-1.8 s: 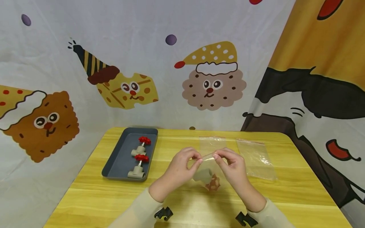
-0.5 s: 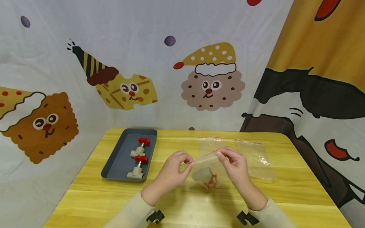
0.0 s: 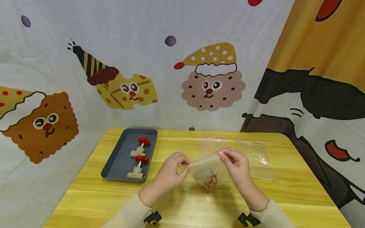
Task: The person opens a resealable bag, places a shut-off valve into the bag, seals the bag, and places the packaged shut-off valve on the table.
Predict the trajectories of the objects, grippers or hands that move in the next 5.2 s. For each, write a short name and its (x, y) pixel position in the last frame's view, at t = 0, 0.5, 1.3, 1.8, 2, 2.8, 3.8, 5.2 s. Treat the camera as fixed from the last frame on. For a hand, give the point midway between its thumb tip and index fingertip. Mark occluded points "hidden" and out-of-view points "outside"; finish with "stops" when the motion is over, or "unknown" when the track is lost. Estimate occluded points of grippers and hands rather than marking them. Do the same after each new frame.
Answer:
clear zip bag containing a red-handled valve: (208, 174) (208, 173) (209, 171) (208, 172) (208, 172) (207, 167) (180, 160) (173, 155)
left hand: (193, 167) (189, 167) (187, 167) (184, 164) (183, 165) (121, 156) (104, 167) (104, 167)
right hand: (220, 154) (223, 152) (226, 150) (221, 152) (219, 153) (216, 149) (182, 144) (176, 130)

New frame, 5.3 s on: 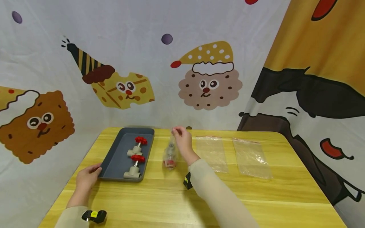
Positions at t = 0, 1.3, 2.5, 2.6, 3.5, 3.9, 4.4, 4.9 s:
right hand: (173, 130) (177, 150) (181, 152) (181, 153) (185, 150) (186, 146) (184, 156) (187, 164)

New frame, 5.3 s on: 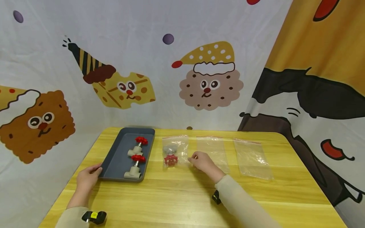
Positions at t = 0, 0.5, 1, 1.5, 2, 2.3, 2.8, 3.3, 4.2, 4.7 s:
empty clear zip bag: (213, 153) (213, 153) (213, 153) (212, 154) (212, 155) (212, 156) (214, 155) (213, 149) (213, 149) (205, 154)
left hand: (100, 167) (101, 167) (100, 167) (100, 167) (101, 167) (100, 167) (100, 167) (100, 167) (104, 156) (157, 149)
right hand: (191, 161) (218, 151) (227, 151) (223, 156) (226, 154) (224, 150) (224, 146) (225, 142) (229, 144) (223, 146)

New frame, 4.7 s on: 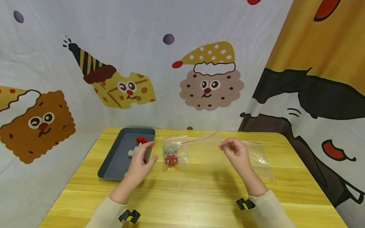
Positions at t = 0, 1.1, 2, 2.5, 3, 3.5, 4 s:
empty clear zip bag: (205, 155) (207, 169) (201, 172) (200, 173) (200, 170) (207, 175) (201, 185)
left hand: (157, 149) (191, 172) (194, 173) (192, 170) (181, 166) (191, 165) (192, 164)
right hand: (224, 146) (212, 155) (197, 163) (200, 163) (216, 164) (204, 169) (200, 175)

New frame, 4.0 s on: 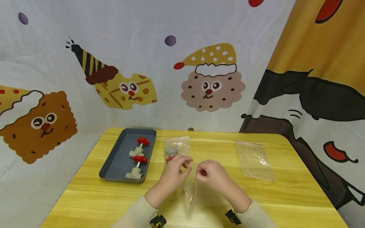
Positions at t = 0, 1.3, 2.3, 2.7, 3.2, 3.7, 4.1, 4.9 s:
empty clear zip bag: (202, 186) (200, 173) (197, 171) (196, 170) (197, 164) (202, 162) stops
left hand: (193, 165) (182, 161) (182, 161) (183, 161) (178, 155) (146, 155) (134, 160) (137, 170)
right hand: (201, 176) (216, 178) (209, 177) (207, 176) (214, 170) (217, 169) stops

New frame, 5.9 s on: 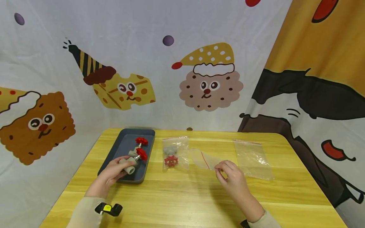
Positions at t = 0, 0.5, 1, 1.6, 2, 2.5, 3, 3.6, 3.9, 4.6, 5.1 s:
gray shut-off valve with red handwheel: (133, 161) (137, 156) (142, 156) (158, 156) (169, 156) (179, 155) (181, 158) (183, 160) (184, 161) stops
left hand: (132, 160) (133, 155) (138, 156) (152, 155) (163, 155) (174, 155) (177, 156) (179, 157) (179, 159) (181, 161) (181, 161)
right hand: (217, 170) (217, 170) (217, 169) (215, 168) (212, 168) (210, 168) (210, 167) (205, 167) (206, 167) (205, 164) (201, 166)

